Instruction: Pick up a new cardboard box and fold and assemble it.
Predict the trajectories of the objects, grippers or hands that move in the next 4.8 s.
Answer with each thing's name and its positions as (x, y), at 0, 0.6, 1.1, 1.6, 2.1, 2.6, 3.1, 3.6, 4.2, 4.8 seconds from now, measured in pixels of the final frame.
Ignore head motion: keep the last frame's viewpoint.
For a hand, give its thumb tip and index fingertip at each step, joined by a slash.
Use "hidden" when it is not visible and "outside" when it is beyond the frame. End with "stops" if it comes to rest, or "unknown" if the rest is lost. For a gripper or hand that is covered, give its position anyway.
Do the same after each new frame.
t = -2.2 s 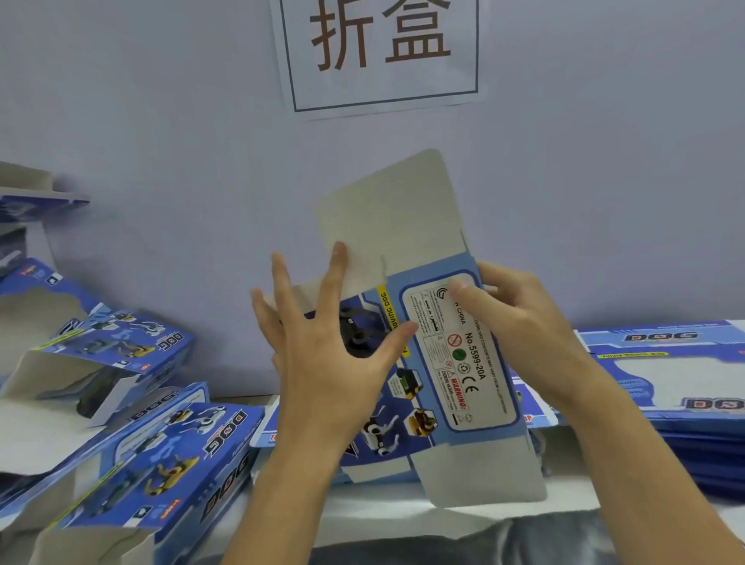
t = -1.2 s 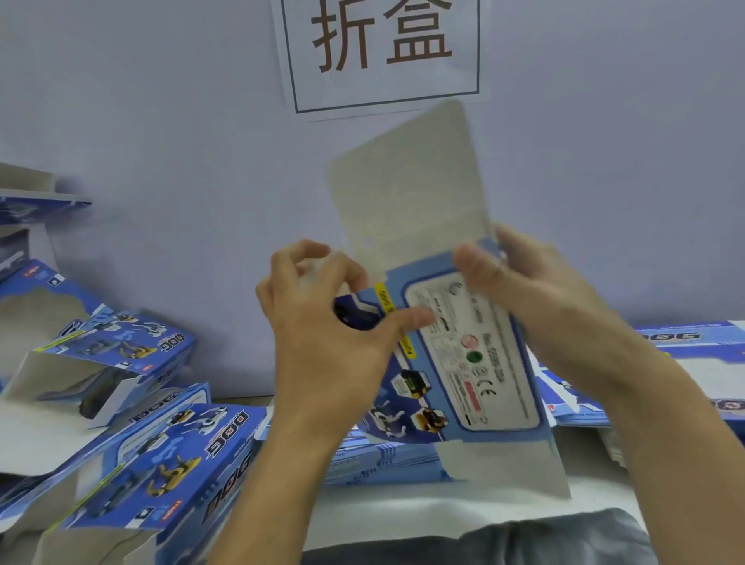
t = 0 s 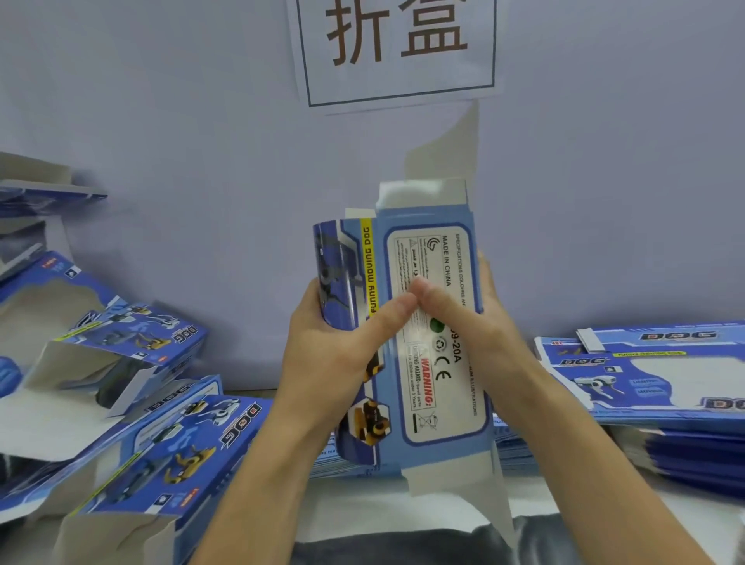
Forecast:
blue robot dog toy box: (402, 332) (404, 340) (402, 340) (415, 334) (395, 337) (408, 325) (378, 370) (393, 377) stops
left hand: (417, 300)/(382, 270) (415, 297)/(352, 242) (408, 284)/(338, 228) (358, 297)/(362, 278) (371, 298)/(372, 292) (371, 291)/(365, 265) (353, 273)/(328, 254) (351, 262)/(329, 259) (358, 265)/(342, 250) (338, 258)/(348, 235)
right hand: (411, 286)/(443, 239) (431, 286)/(403, 272) (429, 282)/(386, 286) (481, 284)/(440, 285) (448, 267)/(405, 275) (433, 279)/(460, 226) (392, 314)/(417, 278) (424, 295)/(456, 236) (413, 284)/(423, 238) (417, 290)/(419, 246)

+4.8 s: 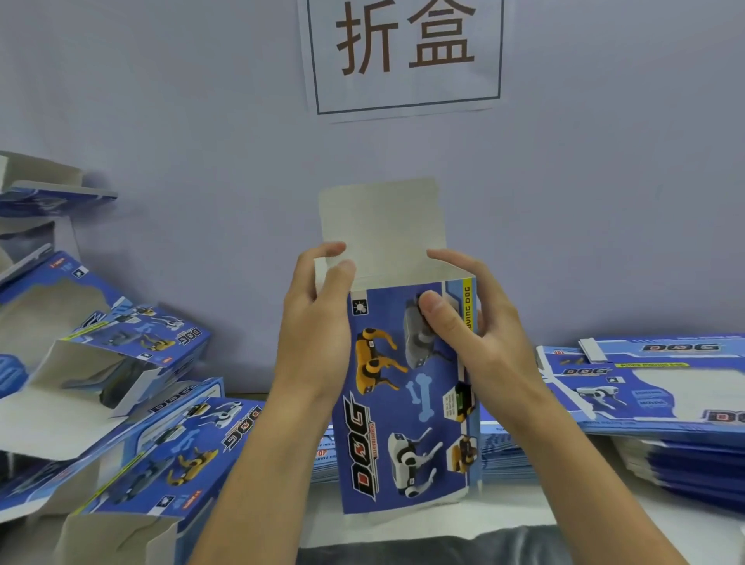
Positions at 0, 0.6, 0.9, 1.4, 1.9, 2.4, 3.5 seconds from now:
blue robot dog toy box: (399, 379) (379, 389) (365, 393) (407, 369) (416, 379) (409, 388) (412, 390)
left hand: (345, 264)/(355, 242) (291, 288)/(318, 289) (275, 298)/(308, 296) (398, 275)/(378, 232) (375, 248)/(390, 250) (360, 242)/(390, 278) (365, 282)/(371, 282)
right hand: (424, 298)/(426, 254) (388, 308)/(407, 248) (372, 318)/(390, 252) (435, 277)/(444, 231) (446, 276)/(441, 251) (470, 264)/(429, 273) (468, 288)/(440, 281)

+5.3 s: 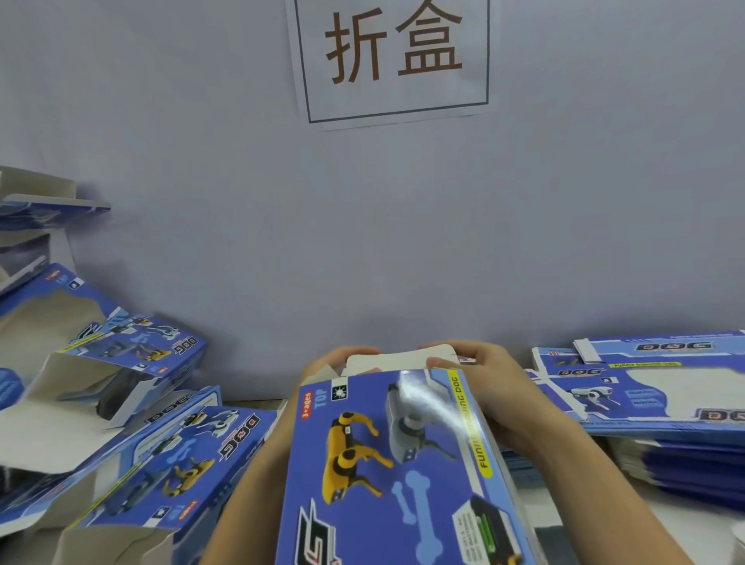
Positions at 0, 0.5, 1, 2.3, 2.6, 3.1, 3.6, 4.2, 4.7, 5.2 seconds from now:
blue robot dog toy box: (396, 472) (388, 464) (404, 393) (393, 399) (390, 417) (389, 414) (390, 419) (391, 422) (401, 424) (400, 429)
right hand: (426, 363)/(418, 361) (421, 343)/(412, 347) (455, 287)/(434, 277) (442, 266)/(413, 296) (432, 302)/(429, 274) (443, 282)/(403, 298) (432, 298)/(413, 307) (412, 299)/(408, 291) (445, 319)/(426, 320) (443, 321)/(427, 325)

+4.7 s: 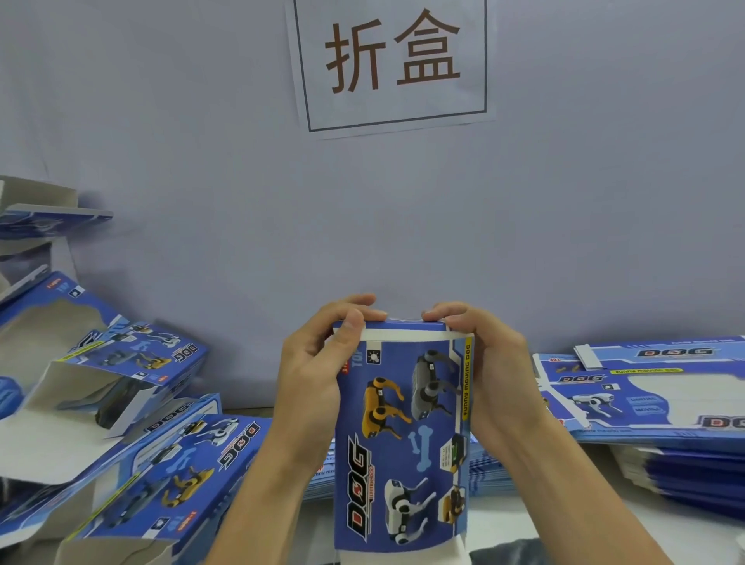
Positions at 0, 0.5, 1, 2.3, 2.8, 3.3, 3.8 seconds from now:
blue robot dog toy box: (402, 433) (400, 439) (394, 437) (332, 339) (330, 327) (449, 337) (368, 446)
left hand: (353, 308)/(379, 320) (367, 318)/(384, 326) (361, 343)/(370, 333) (242, 304)/(239, 325) (239, 339)/(242, 364) (338, 328)/(314, 320) (323, 329)/(306, 297)
right hand: (445, 327)/(426, 328) (443, 329)/(427, 334) (411, 333)/(408, 325) (406, 322)/(386, 336) (387, 338)/(412, 388) (465, 300)/(517, 252) (384, 375)/(405, 305)

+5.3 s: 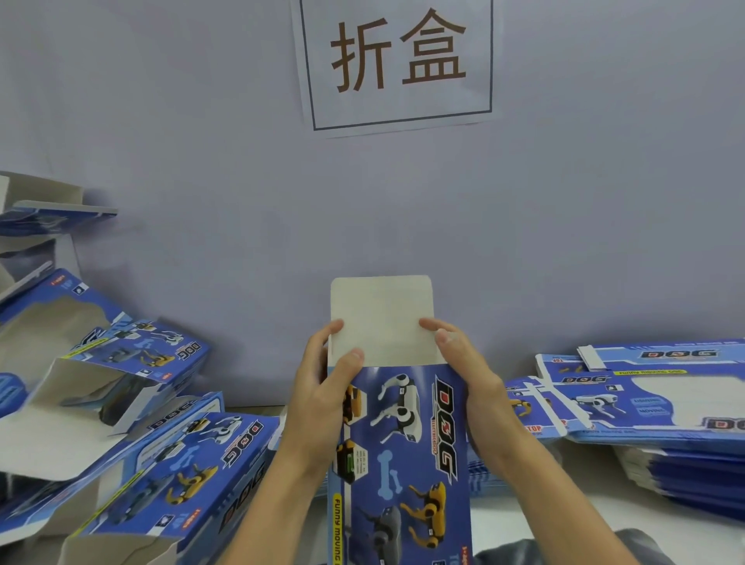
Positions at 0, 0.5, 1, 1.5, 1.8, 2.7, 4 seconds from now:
blue robot dog toy box: (399, 460) (393, 465) (392, 465) (395, 466) (395, 464) (399, 460) (431, 487)
left hand: (357, 353)/(351, 324) (336, 362)/(374, 375) (331, 358)/(323, 331) (337, 361)/(342, 324) (336, 363)/(343, 327) (365, 337)/(367, 367) (385, 391)/(390, 397)
right hand: (437, 339)/(414, 325) (411, 348)/(390, 360) (431, 336)/(421, 321) (412, 362)/(406, 329) (414, 361)/(409, 323) (435, 350)/(415, 369) (429, 369)/(416, 378)

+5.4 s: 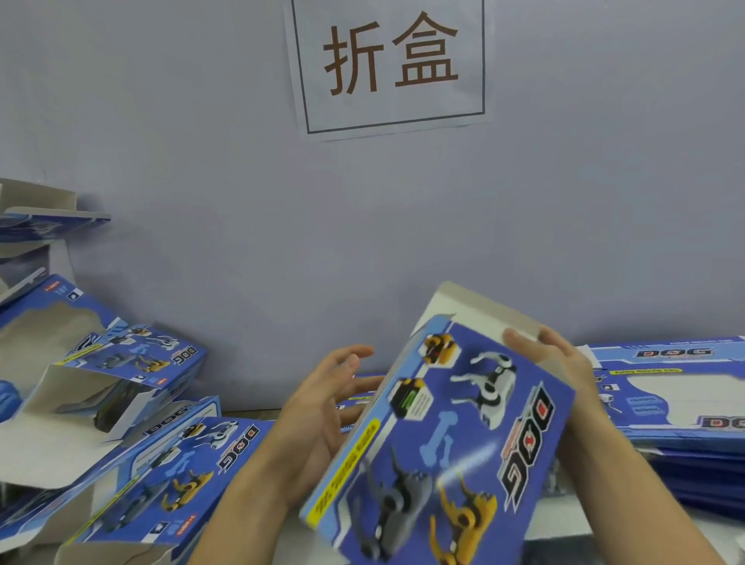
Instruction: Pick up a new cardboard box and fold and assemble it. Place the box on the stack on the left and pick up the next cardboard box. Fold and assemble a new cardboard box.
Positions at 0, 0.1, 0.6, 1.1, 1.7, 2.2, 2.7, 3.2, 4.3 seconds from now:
blue robot dog toy box: (448, 443) (466, 425) (380, 327) (422, 211) hidden hidden hidden hidden hidden
blue robot dog toy box: (527, 410) (527, 410) (527, 410) (527, 410) (527, 410) (406, 426) (418, 328) (368, 326) (367, 419)
left hand: (360, 361)/(377, 354) (367, 358)/(386, 371) (307, 353)/(325, 329) (307, 255)/(329, 253) (399, 409)/(388, 361) (417, 447)/(396, 418) (352, 360)/(345, 327) (292, 306)/(309, 327) (347, 302)/(384, 296)
right hand: (504, 333)/(509, 329) (544, 321)/(553, 313) (559, 325)/(531, 303) (445, 394)/(426, 385) (425, 401)/(416, 380) (414, 444)/(411, 420) (486, 330)/(470, 328) (446, 313)/(443, 300) (453, 335)/(402, 325)

